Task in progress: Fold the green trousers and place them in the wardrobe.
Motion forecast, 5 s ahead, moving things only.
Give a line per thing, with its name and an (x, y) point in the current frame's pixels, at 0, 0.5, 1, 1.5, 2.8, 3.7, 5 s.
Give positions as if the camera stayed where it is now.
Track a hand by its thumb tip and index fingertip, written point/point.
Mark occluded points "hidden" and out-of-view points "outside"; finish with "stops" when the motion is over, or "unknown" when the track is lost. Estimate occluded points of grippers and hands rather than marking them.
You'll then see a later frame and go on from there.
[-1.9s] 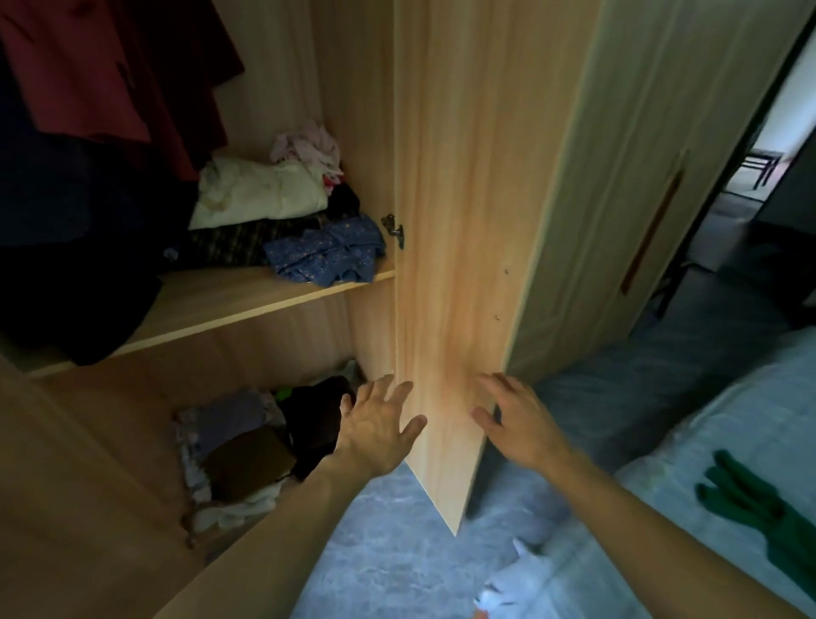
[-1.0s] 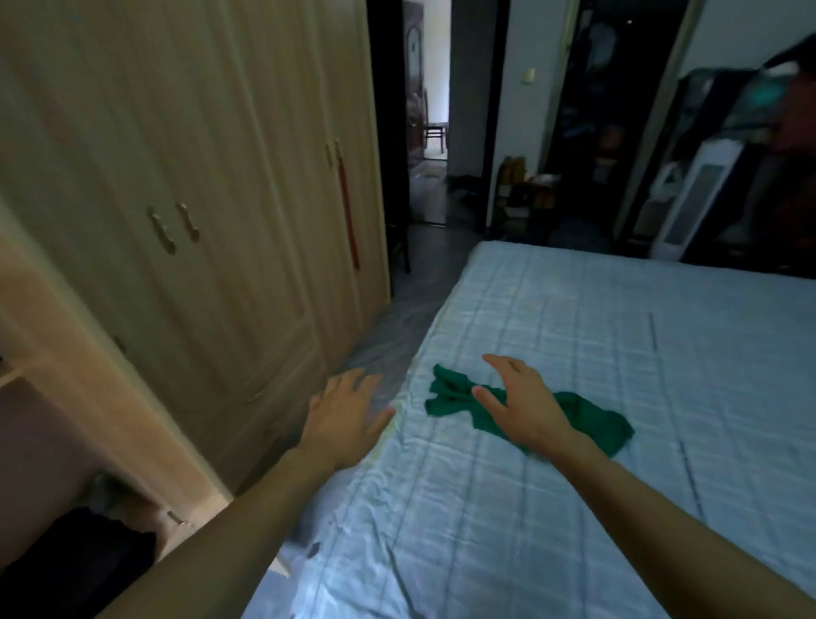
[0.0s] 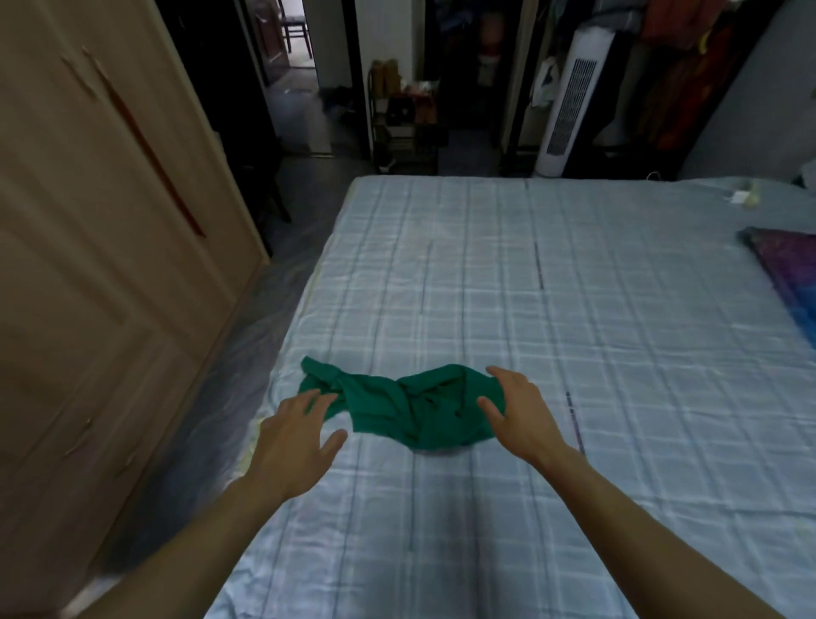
green trousers: (411, 405) (411, 405) (426, 412) (431, 395) (348, 425) outside (331, 594)
left hand: (345, 429)/(330, 401) (368, 389)/(361, 372) (415, 411)/(423, 385) (413, 388)/(414, 378) (249, 296)/(261, 280) (268, 551)/(255, 522) (31, 317)/outside
right hand: (486, 401)/(491, 376) (454, 384)/(462, 365) (475, 411)/(479, 381) (490, 381)/(485, 377) (435, 312)/(449, 311) (285, 505)/(273, 514) (636, 379)/(614, 375)

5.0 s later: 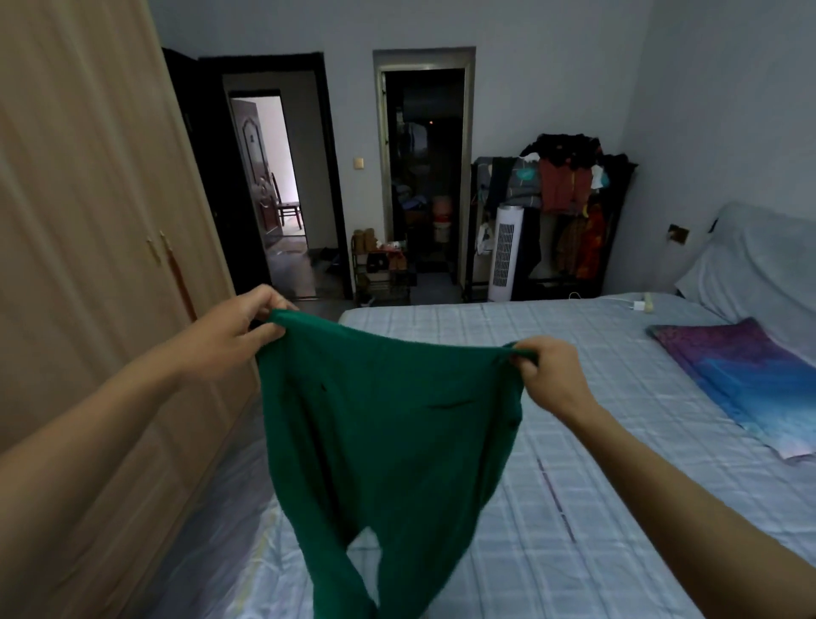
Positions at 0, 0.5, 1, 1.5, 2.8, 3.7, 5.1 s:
green trousers: (389, 459) (430, 476) (395, 482) (384, 494) (472, 452) (453, 488) (477, 477)
left hand: (285, 325)/(291, 323) (298, 390)/(286, 385) (267, 366)/(261, 358) (244, 365)/(257, 345) (377, 356)/(383, 347) (427, 450)/(420, 434) (494, 418)/(494, 418)
right hand: (519, 360)/(510, 360) (544, 350)/(523, 349) (523, 398)/(526, 390) (541, 382)/(531, 374) (547, 356)/(541, 349) (476, 451)/(481, 434) (500, 432)/(500, 435)

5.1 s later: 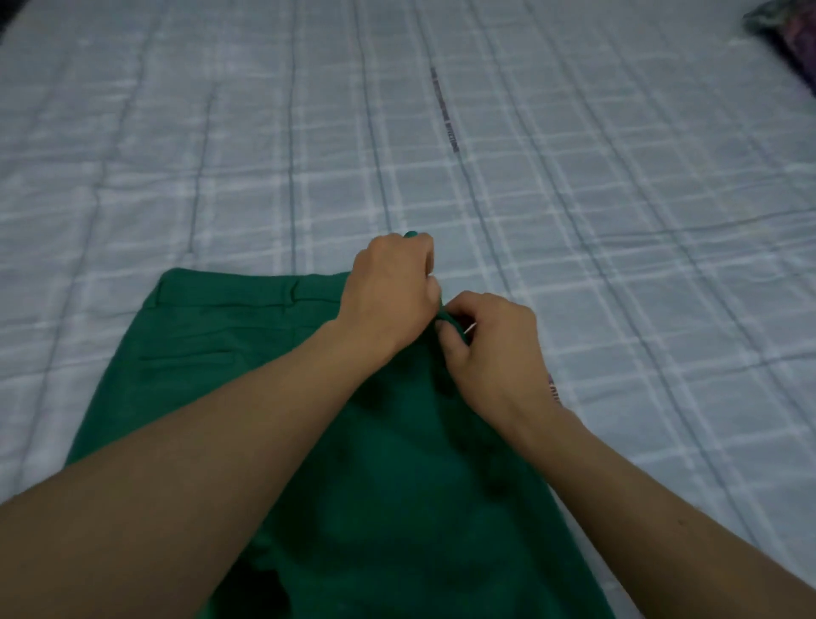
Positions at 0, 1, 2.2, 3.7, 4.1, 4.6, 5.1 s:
green trousers: (370, 479) (204, 499) outside outside outside hidden outside
left hand: (427, 273)/(425, 270) (179, 340)/(163, 290) outside outside outside unknown
right hand: (444, 320)/(443, 329) (175, 370)/(207, 303) outside outside outside unknown

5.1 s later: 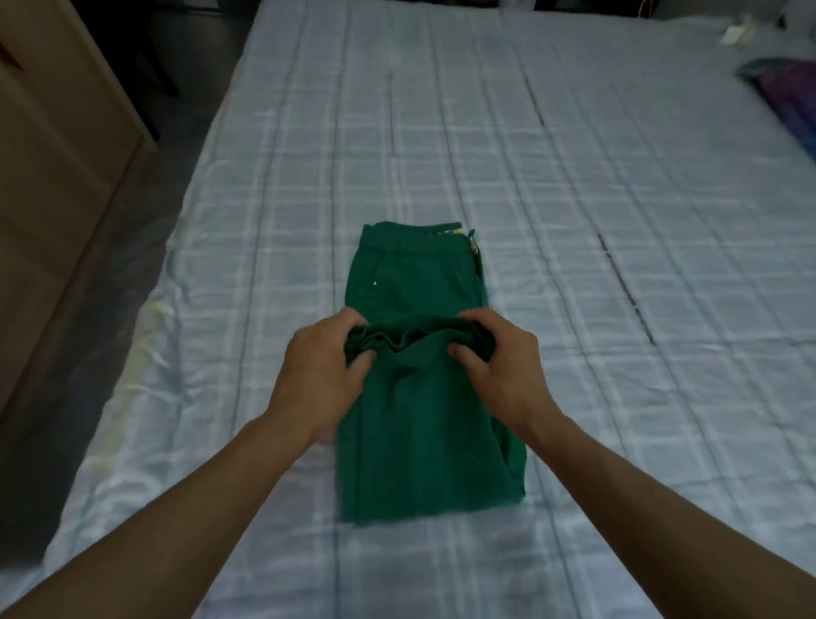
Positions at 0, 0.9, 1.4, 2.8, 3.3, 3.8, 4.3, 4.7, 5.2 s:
green trousers: (421, 389) (421, 319) (421, 320) (423, 325) (421, 320) (421, 316) (426, 265) (417, 255) (419, 263)
left hand: (371, 355)/(372, 341) (375, 236)/(368, 224) (383, 257)/(383, 238) (383, 265)/(373, 231) (391, 428)/(396, 375) (359, 408)/(376, 384) (363, 267)/(368, 254) (364, 224)/(363, 212) (411, 256)/(402, 230)
right hand: (453, 347)/(453, 325) (442, 236)/(448, 225) (426, 256)/(428, 232) (449, 272)/(454, 236) (452, 427)/(443, 359) (491, 399)/(474, 376) (478, 262)/(483, 252) (457, 214)/(472, 195) (420, 258)/(428, 228)

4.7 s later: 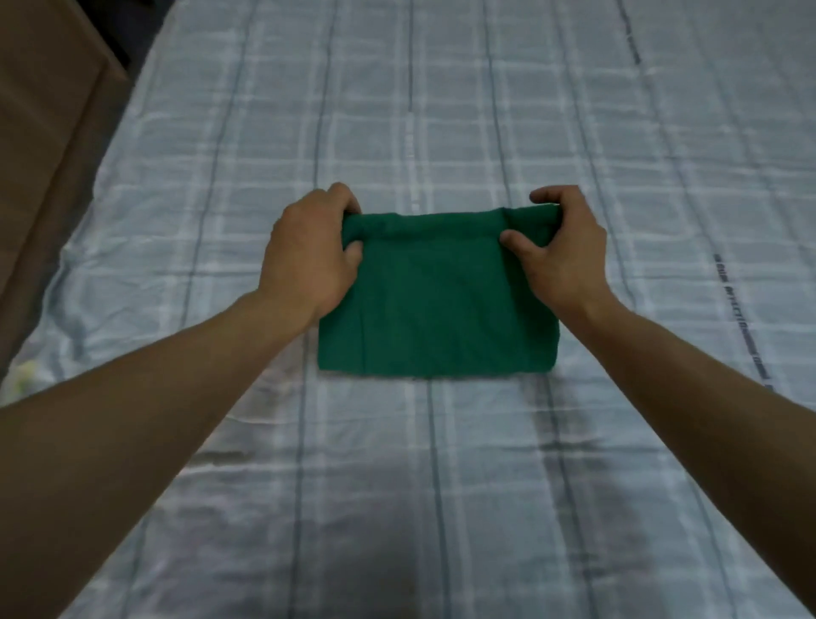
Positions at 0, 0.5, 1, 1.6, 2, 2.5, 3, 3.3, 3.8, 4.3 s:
green trousers: (437, 294) (440, 302) (441, 301) (440, 301) (441, 300) (447, 278) hidden hidden hidden hidden
left hand: (355, 242)/(353, 221) (427, 296)/(416, 244) (410, 390)/(411, 309) (421, 294)/(403, 239) (409, 390)/(403, 308) (337, 364)/(382, 297) unknown
right hand: (507, 230)/(535, 197) (441, 297)/(457, 243) (462, 388)/(469, 306) (462, 288)/(486, 236) (461, 389)/(471, 299) (519, 333)/(501, 306) unknown

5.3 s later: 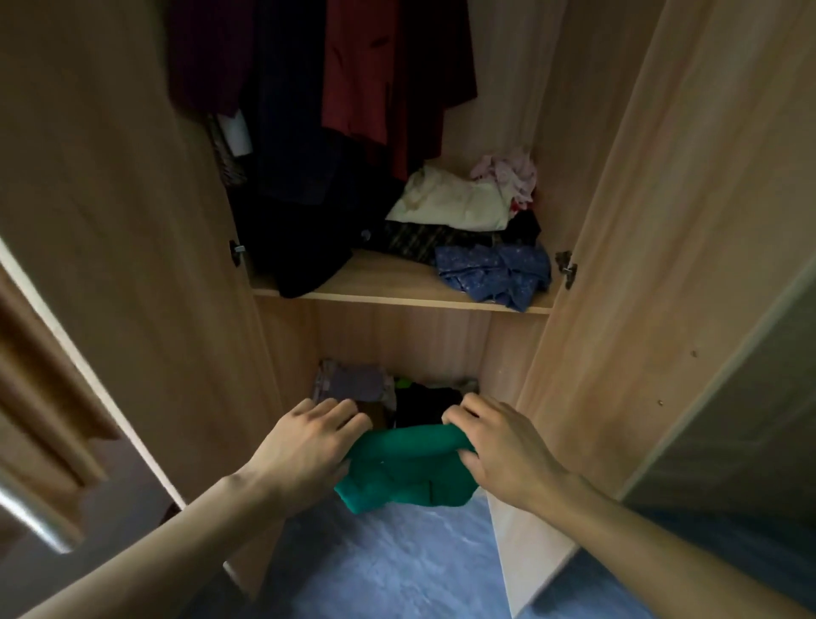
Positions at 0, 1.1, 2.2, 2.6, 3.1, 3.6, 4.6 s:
green trousers: (408, 467) (366, 380) (358, 415) (360, 421) (358, 430) (358, 434) (358, 396)
left hand: (342, 469)/(358, 439) (339, 380)/(346, 363) (340, 406)/(341, 400) (334, 439)/(345, 424) (357, 431)/(357, 414) (357, 433)/(356, 417) (348, 400)/(346, 390)
right hand: (459, 452)/(446, 426) (389, 371)/(383, 358) (374, 406)/(371, 402) (378, 428)/(372, 421) (357, 429)/(364, 412) (359, 432)/(365, 415) (371, 395)/(377, 381)

